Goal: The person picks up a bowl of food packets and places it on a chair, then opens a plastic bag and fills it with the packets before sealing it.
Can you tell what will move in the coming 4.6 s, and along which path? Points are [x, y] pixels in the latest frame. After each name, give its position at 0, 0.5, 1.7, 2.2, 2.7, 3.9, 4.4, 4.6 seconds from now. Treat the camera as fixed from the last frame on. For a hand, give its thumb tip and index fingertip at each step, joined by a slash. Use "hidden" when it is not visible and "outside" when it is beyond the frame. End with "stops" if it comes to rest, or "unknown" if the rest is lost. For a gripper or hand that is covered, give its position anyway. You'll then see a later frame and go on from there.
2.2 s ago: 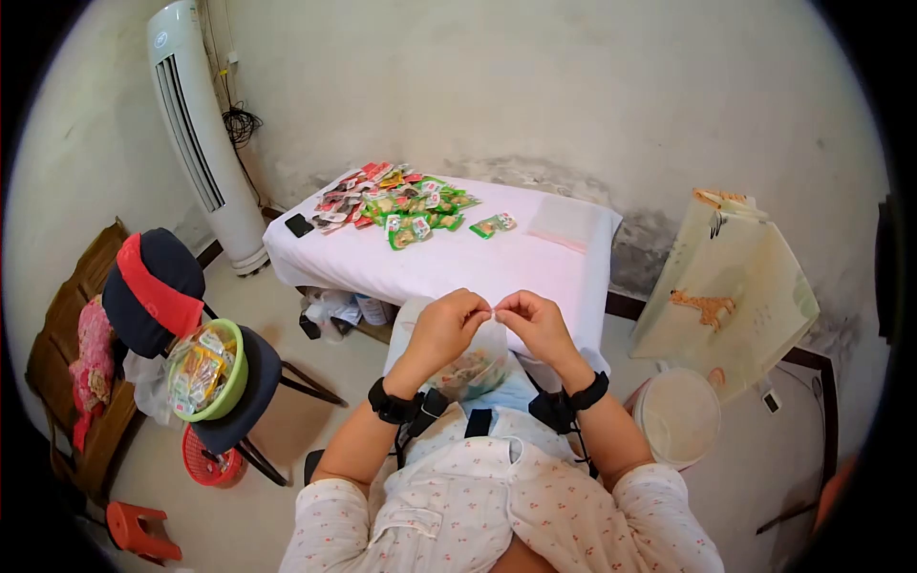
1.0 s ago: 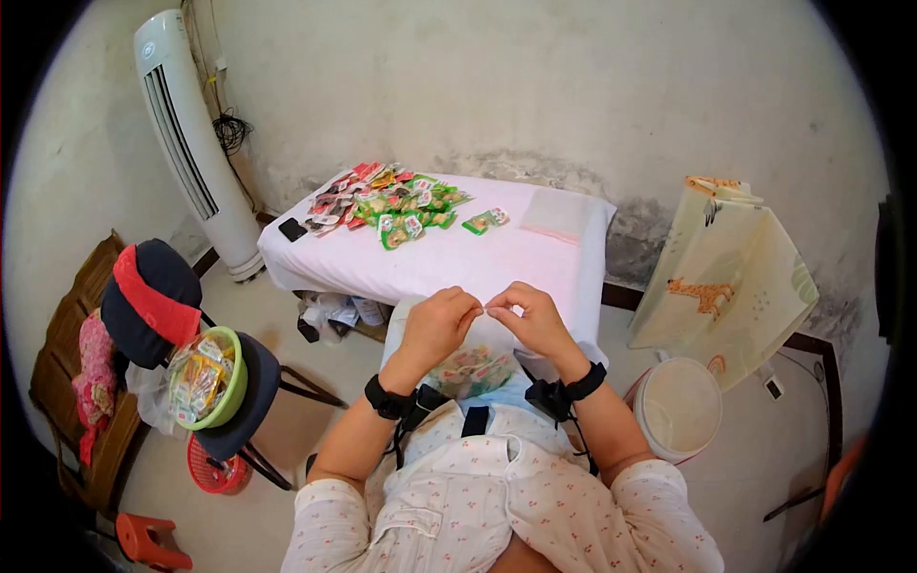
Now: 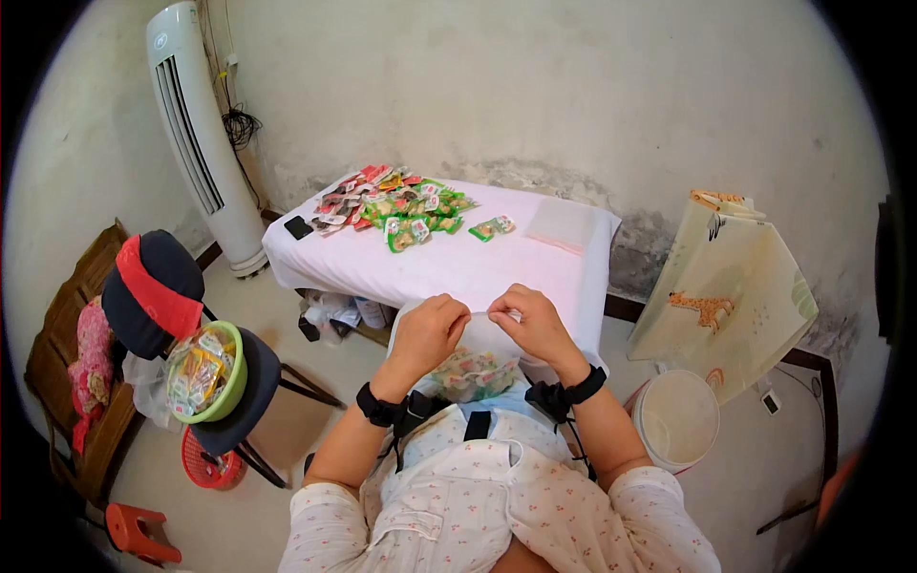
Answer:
left hand: [466, 316]/[463, 314] [461, 316]/[457, 313] [459, 322]/[454, 317] [452, 325]/[448, 325] [449, 326]/[443, 325] [458, 328]/[452, 323] [455, 331]/[443, 327] [452, 333]/[442, 330]
right hand: [494, 313]/[494, 312] [490, 311]/[491, 310] [479, 314]/[482, 313] [482, 317]/[484, 317] [468, 323]/[472, 321] [472, 324]/[475, 322] [492, 320]/[495, 319] [491, 320]/[496, 319]

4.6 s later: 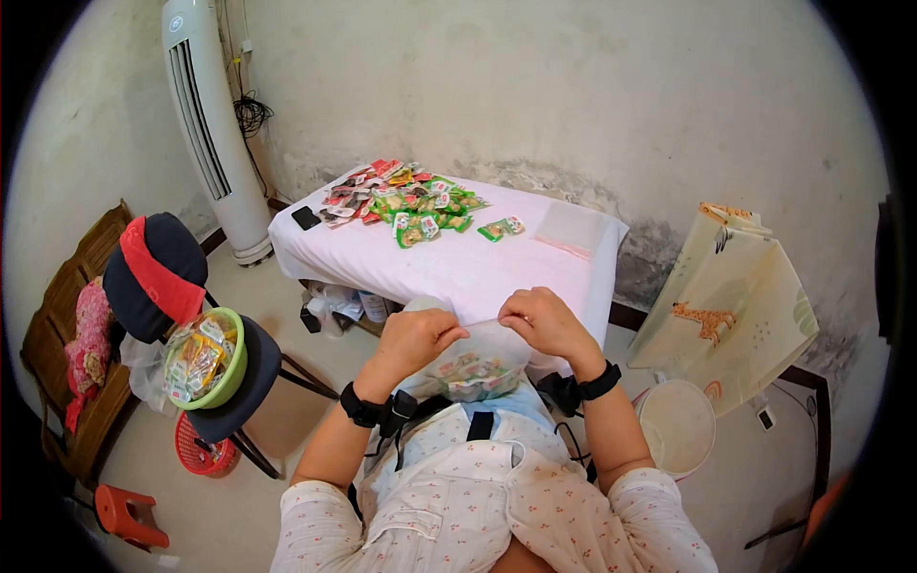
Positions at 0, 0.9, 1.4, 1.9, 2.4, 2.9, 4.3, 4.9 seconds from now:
left hand: [462, 331]/[452, 328] [429, 329]/[425, 326] [429, 329]/[427, 325] [433, 328]/[432, 326] [443, 330]/[444, 329] [446, 333]/[446, 331] [458, 335]/[454, 329] [464, 330]/[458, 326]
right hand: [502, 320]/[507, 320] [510, 319]/[516, 317] [447, 330]/[450, 322] [453, 328]/[458, 324] [454, 331]/[460, 326] [459, 330]/[466, 325] [473, 328]/[477, 324] [480, 327]/[483, 323]

